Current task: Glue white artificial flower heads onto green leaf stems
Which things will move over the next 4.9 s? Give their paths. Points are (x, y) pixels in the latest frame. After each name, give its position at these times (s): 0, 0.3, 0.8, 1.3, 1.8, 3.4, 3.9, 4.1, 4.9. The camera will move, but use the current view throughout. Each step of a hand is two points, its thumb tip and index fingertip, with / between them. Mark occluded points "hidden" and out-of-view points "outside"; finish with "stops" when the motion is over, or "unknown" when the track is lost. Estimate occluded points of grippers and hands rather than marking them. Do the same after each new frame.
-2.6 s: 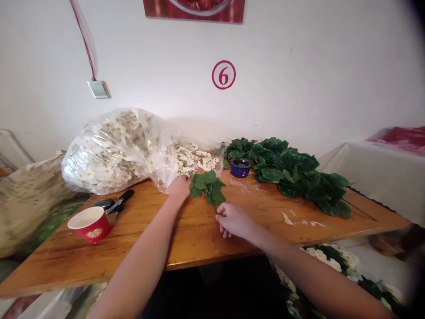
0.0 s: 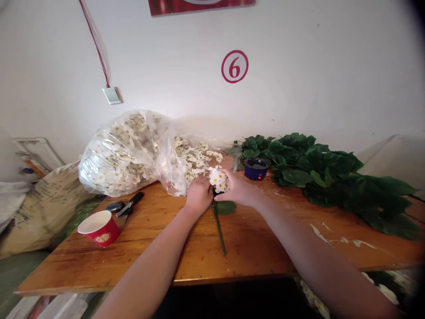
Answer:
green leaf stem: (219, 209) (220, 207) (220, 208) (221, 209) (220, 210) (220, 206) (208, 208) stops
white flower head cluster: (218, 179) (216, 178) (214, 180) (215, 184) (213, 187) (223, 173) (235, 159) (247, 154) (255, 155)
right hand: (217, 198)/(217, 170) (219, 187)/(218, 175) (219, 187)/(217, 178) (219, 194)/(215, 178) (219, 189)/(213, 185) (227, 177)/(228, 176) (241, 163)/(239, 163) (255, 156)/(251, 158) (257, 157)/(259, 160)

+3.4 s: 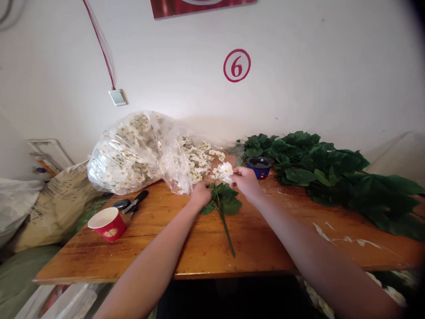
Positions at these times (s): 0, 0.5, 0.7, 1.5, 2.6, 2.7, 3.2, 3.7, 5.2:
green leaf stem: (222, 204) (210, 206) (212, 205) (212, 205) (216, 206) stops
white flower head cluster: (224, 172) (236, 158) (248, 153) (257, 153) (244, 170) stops
left hand: (219, 189)/(216, 192) (211, 191)/(214, 186) (213, 193)/(217, 185) (217, 188)/(220, 184) (223, 192)/(229, 189) (224, 192)/(230, 189) stops
right hand: (229, 175)/(230, 175) (242, 161)/(241, 162) (256, 155)/(253, 157) (260, 155)/(261, 159) (244, 173)/(248, 174) (245, 175)/(248, 175) stops

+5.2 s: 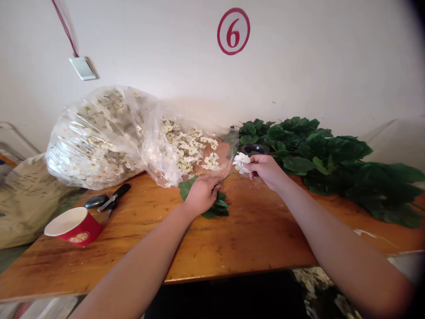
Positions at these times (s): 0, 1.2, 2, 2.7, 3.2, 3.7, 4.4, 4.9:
white flower head cluster: (242, 162) (241, 163) (239, 164) (235, 165) (235, 164) (233, 166) (230, 172) (229, 167)
left hand: (218, 186)/(225, 183) (219, 186)/(226, 183) (219, 187)/(226, 184) (224, 186)/(219, 194) (224, 186)/(218, 194) (223, 187)/(219, 194) (220, 189)/(218, 195) (221, 185)/(215, 196)
right hand: (240, 164)/(247, 166) (241, 165)/(246, 166) (238, 169)/(241, 168) (231, 175)/(234, 176) (231, 173)/(234, 175) (232, 175)/(232, 177) (230, 180)/(231, 185) (228, 176)/(228, 178)

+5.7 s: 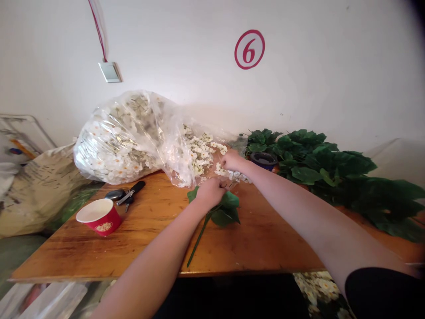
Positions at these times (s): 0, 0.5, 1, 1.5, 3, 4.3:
white flower head cluster: (240, 176) (220, 161) (217, 166) (224, 165) (232, 168) (233, 168)
white flower head cluster: (222, 168) (233, 158) (226, 169) (230, 170) (270, 150) (250, 164)
left hand: (228, 189)/(223, 195) (228, 181)/(227, 183) (224, 178)/(223, 186) (220, 180)/(222, 182) (226, 184)/(222, 191) (229, 189)/(227, 193)
right hand: (222, 166)/(222, 166) (228, 165)/(229, 165) (225, 176)/(224, 176) (225, 183)/(230, 162) (272, 152)/(273, 153) (254, 166)/(254, 166)

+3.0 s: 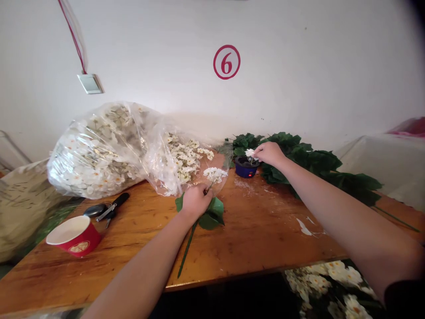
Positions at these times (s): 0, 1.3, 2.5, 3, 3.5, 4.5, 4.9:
green leaf stem: (201, 214) (203, 217) (204, 217) (205, 218) (207, 220) (212, 209) (212, 209)
white flower head cluster: (215, 175) (216, 174) (216, 176) (217, 176) (223, 180) (218, 171) (220, 172)
white flower head cluster: (251, 154) (230, 169) (228, 179) (230, 180) (233, 184) (238, 177) (237, 178)
left hand: (211, 191)/(207, 197) (213, 195)/(211, 199) (214, 197)/(212, 201) (215, 197)/(213, 201) (220, 199)/(218, 204) (210, 189)/(210, 192) (209, 197)/(207, 195)
right hand: (253, 156)/(254, 157) (234, 171)/(235, 171) (227, 180)/(229, 180) (226, 187)/(226, 180) (223, 191)/(228, 193) (229, 182)/(232, 184) (230, 183)/(232, 186)

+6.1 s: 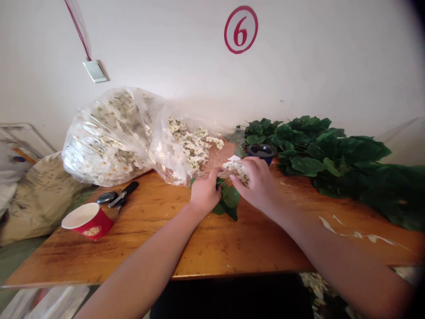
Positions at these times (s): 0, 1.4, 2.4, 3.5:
left hand: (219, 185)/(221, 171) (219, 184)/(215, 171) (216, 182)/(218, 175) (216, 187)/(217, 180)
right hand: (234, 177)/(235, 163) (232, 186)/(229, 182) (223, 197)/(217, 193) (204, 166)/(195, 167)

